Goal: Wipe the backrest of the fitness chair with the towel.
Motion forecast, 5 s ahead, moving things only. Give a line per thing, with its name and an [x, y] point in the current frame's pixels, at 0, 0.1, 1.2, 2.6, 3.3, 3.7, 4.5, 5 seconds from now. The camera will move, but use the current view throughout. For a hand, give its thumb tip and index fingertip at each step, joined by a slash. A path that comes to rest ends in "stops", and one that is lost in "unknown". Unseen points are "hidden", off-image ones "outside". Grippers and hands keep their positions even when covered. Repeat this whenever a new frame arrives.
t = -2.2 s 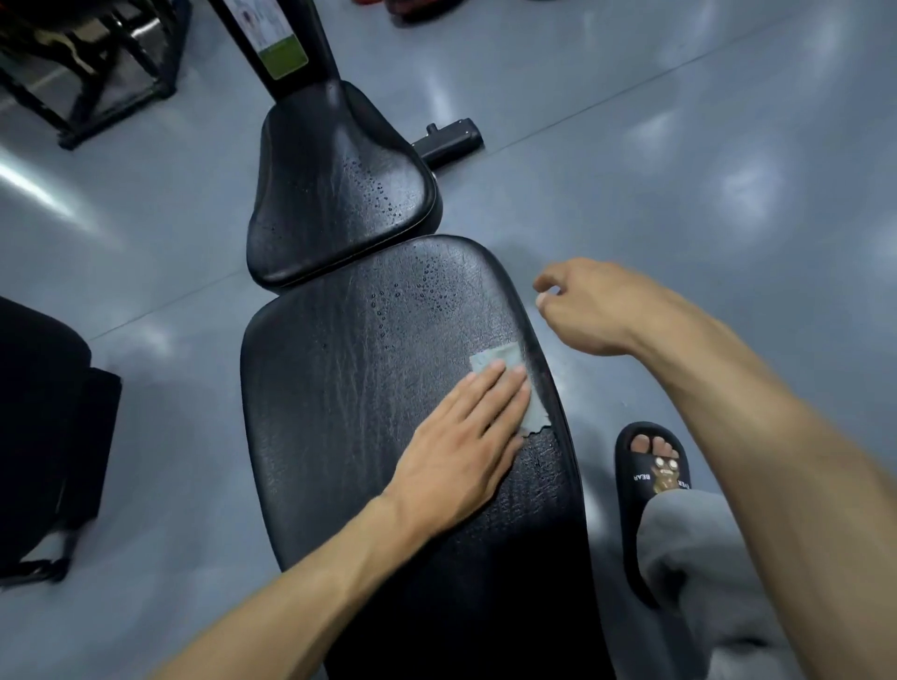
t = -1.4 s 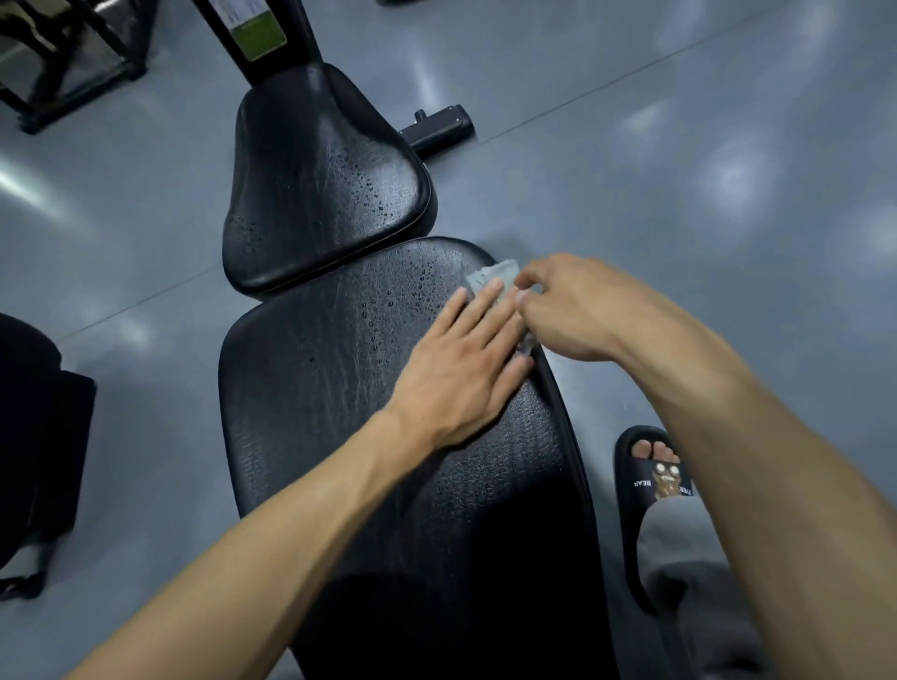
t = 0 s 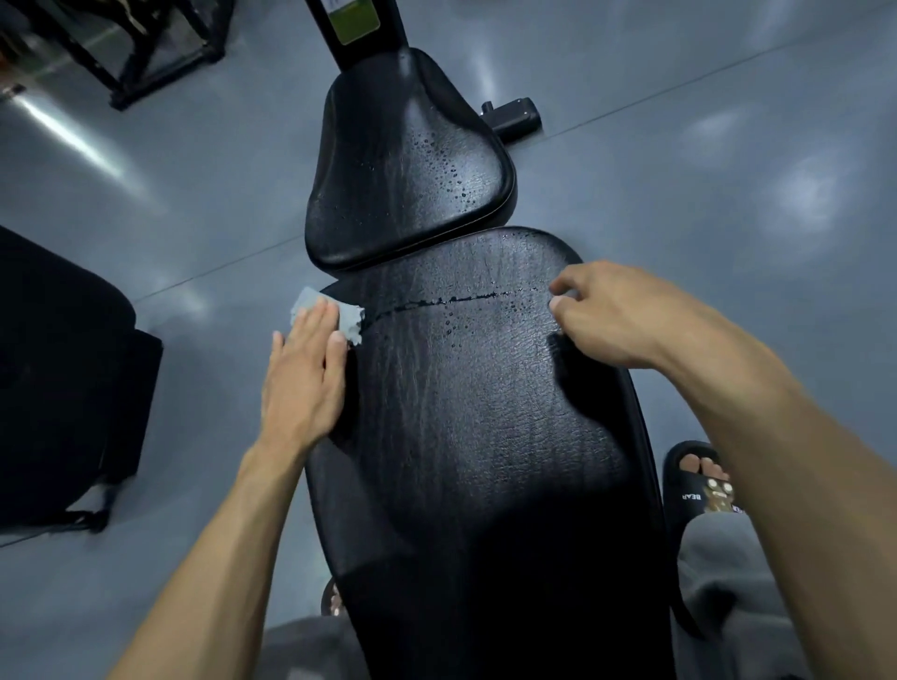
small grey towel: [327, 315] [326, 310] [403, 354] [538, 320] [580, 300] [552, 263] [447, 362] [416, 466]
left hand: [337, 333]/[332, 303] [353, 322]/[342, 296] [422, 388]/[408, 343] [531, 360]/[544, 315] [602, 371]/[597, 306] [581, 319]/[565, 264] [464, 405]/[459, 348] [454, 524]/[429, 457]
right hand: [557, 300]/[553, 297] [555, 301]/[550, 296] [605, 317]/[586, 309] [644, 305]/[623, 296] [654, 302]/[629, 291] [679, 300]/[650, 286] [660, 337]/[634, 328] [676, 377]/[647, 366]

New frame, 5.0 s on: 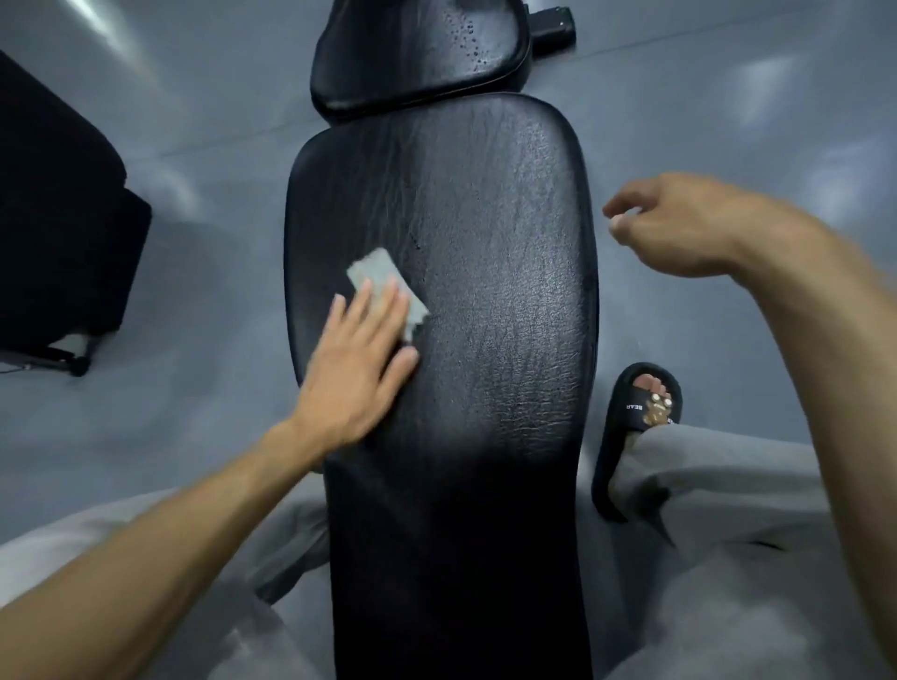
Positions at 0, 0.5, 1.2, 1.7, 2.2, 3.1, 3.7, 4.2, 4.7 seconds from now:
small grey towel: [387, 290] [426, 434] [453, 568] [481, 589] [572, 506] [389, 459] [479, 486] [410, 551] [575, 477]
left hand: [412, 342]/[400, 289] [436, 505]/[438, 437] [453, 551]/[455, 544] [392, 530]/[412, 532] [310, 492]/[305, 468] [313, 494]/[320, 467] [348, 500]/[349, 484] [395, 541]/[410, 538] [368, 494]/[380, 481]
right hand: [629, 222]/[609, 222] [593, 255]/[581, 249] [539, 358]/[517, 341] [478, 561]/[493, 577] [581, 488]/[600, 485] [386, 456]/[403, 446] [486, 462]/[503, 469] [437, 542]/[440, 500] [571, 458]/[579, 477]

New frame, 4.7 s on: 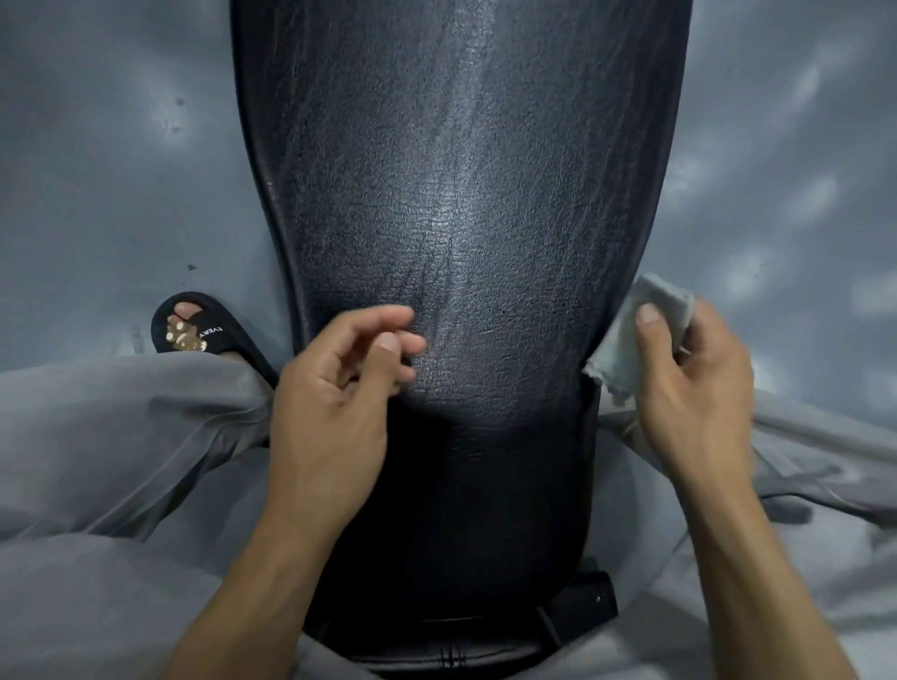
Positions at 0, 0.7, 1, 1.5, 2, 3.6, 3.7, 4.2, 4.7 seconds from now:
small grey towel: [639, 334] [508, 288] [638, 260] [512, 352] [427, 353] outside outside [346, 67] [334, 42]
left hand: [393, 333]/[413, 316] [355, 328]/[378, 302] [372, 335]/[397, 307] [360, 329]/[385, 298] [273, 313]/[281, 272] [276, 185]/[250, 142] [276, 140]/[237, 96] outside outside
right hand: [644, 311]/[639, 335] [508, 276]/[520, 276] [659, 231]/[671, 236] [528, 361]/[522, 335] [447, 365]/[449, 352] outside outside [375, 89]/[336, 57] [358, 34]/[329, 23]

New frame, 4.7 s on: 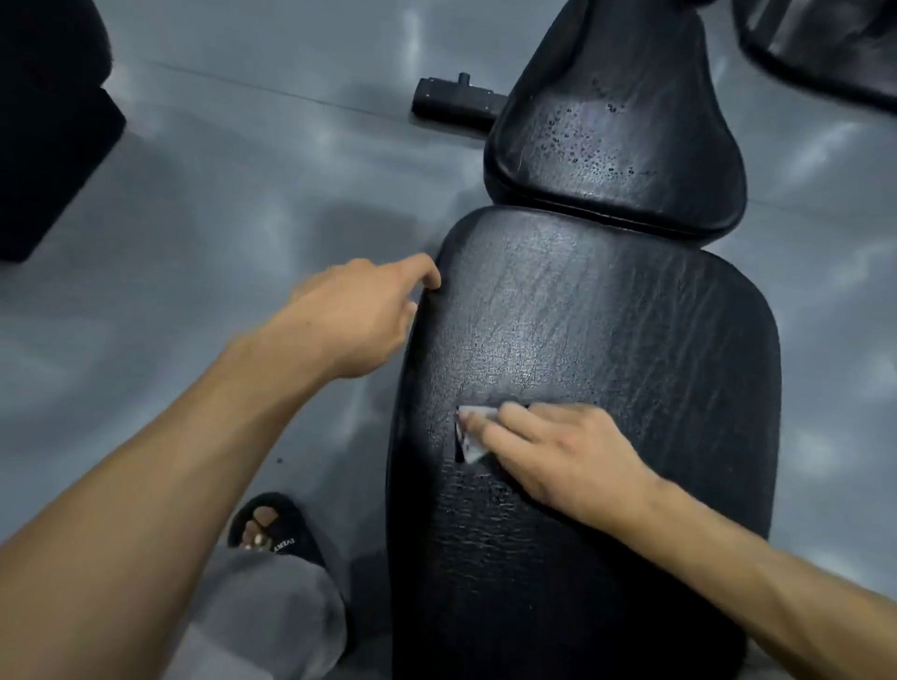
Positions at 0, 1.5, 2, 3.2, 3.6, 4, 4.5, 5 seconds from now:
small grey towel: [475, 432] [670, 346] [458, 317] [830, 310] [572, 194] [531, 253] [514, 190] [513, 358]
left hand: [412, 299]/[436, 284] [425, 259]/[429, 271] [421, 265]/[431, 275] [428, 262]/[423, 274] [418, 263]/[423, 274] [405, 257]/[429, 277] [403, 260]/[431, 270] [405, 173]/[423, 189]
right hand: [496, 431]/[473, 415] [678, 316]/[653, 311] [461, 321]/[465, 325] [858, 286]/[877, 303] [574, 194]/[592, 200] [528, 223]/[527, 237] [517, 194]/[533, 196] [502, 313]/[502, 331]

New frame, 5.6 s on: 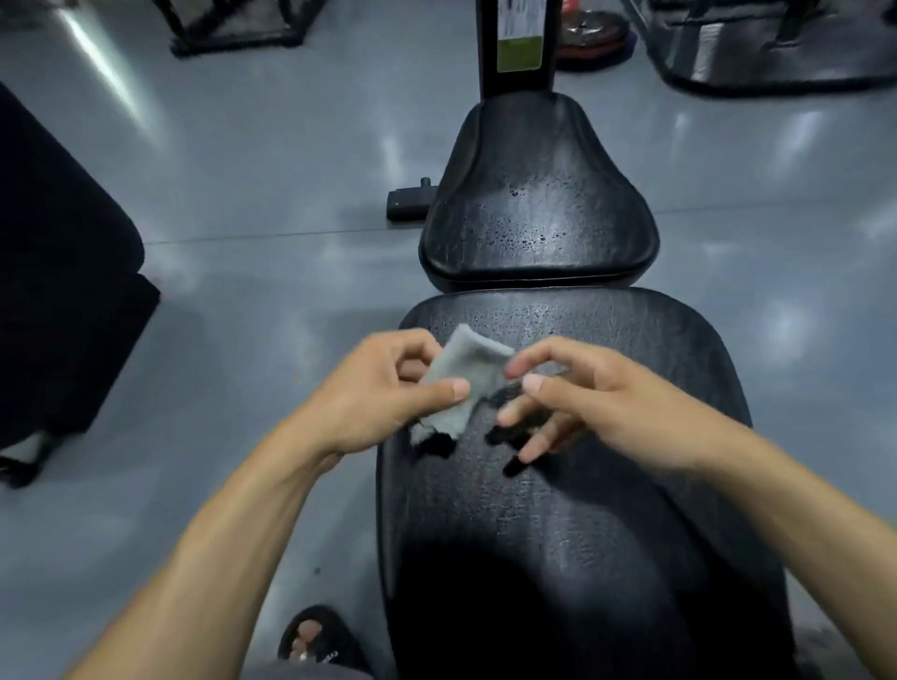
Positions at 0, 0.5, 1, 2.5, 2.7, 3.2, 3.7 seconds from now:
small grey towel: [460, 379] [399, 339] [385, 322] [442, 288] [475, 280] [575, 277] [764, 219]
left hand: [464, 388]/[439, 384] [394, 359]/[385, 380] [371, 321]/[379, 331] [426, 294]/[433, 288] [460, 283]/[466, 284] [569, 270]/[563, 272] [749, 207]/[750, 208]
right hand: [531, 382]/[518, 382] [594, 329]/[586, 332] [605, 339]/[596, 341] [587, 368]/[577, 364] [635, 368]/[625, 362] [724, 357]/[712, 352] [819, 351]/[801, 356]

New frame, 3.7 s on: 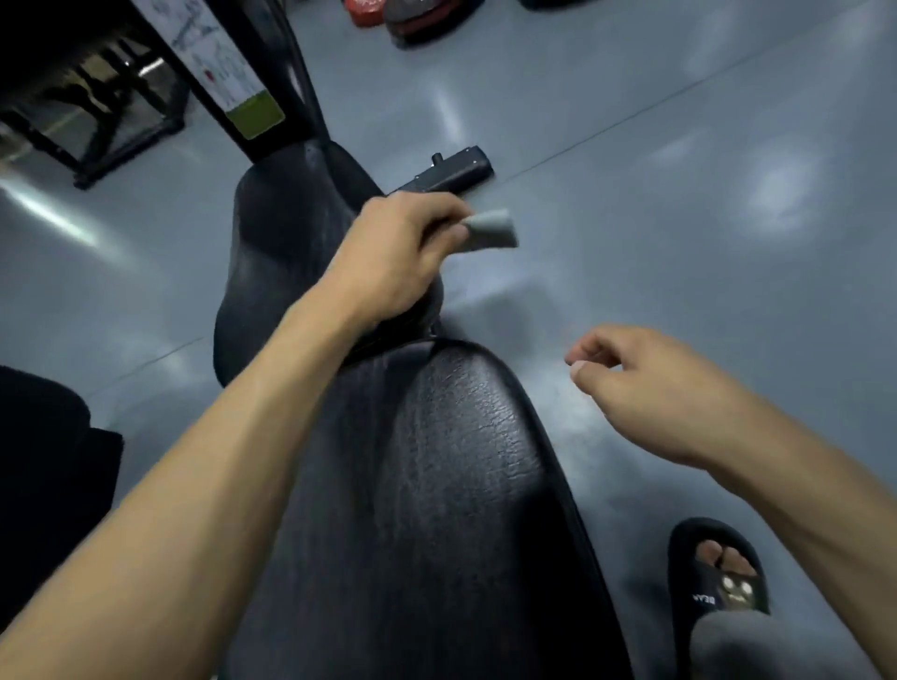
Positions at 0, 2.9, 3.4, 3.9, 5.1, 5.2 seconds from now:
small grey towel: [486, 230] [550, 451] [569, 567] outside outside outside
left hand: [460, 228]/[471, 222] [506, 459]/[544, 433] [531, 561]/[549, 539] outside outside outside
right hand: [577, 369]/[565, 377] [526, 308]/[517, 335] unknown

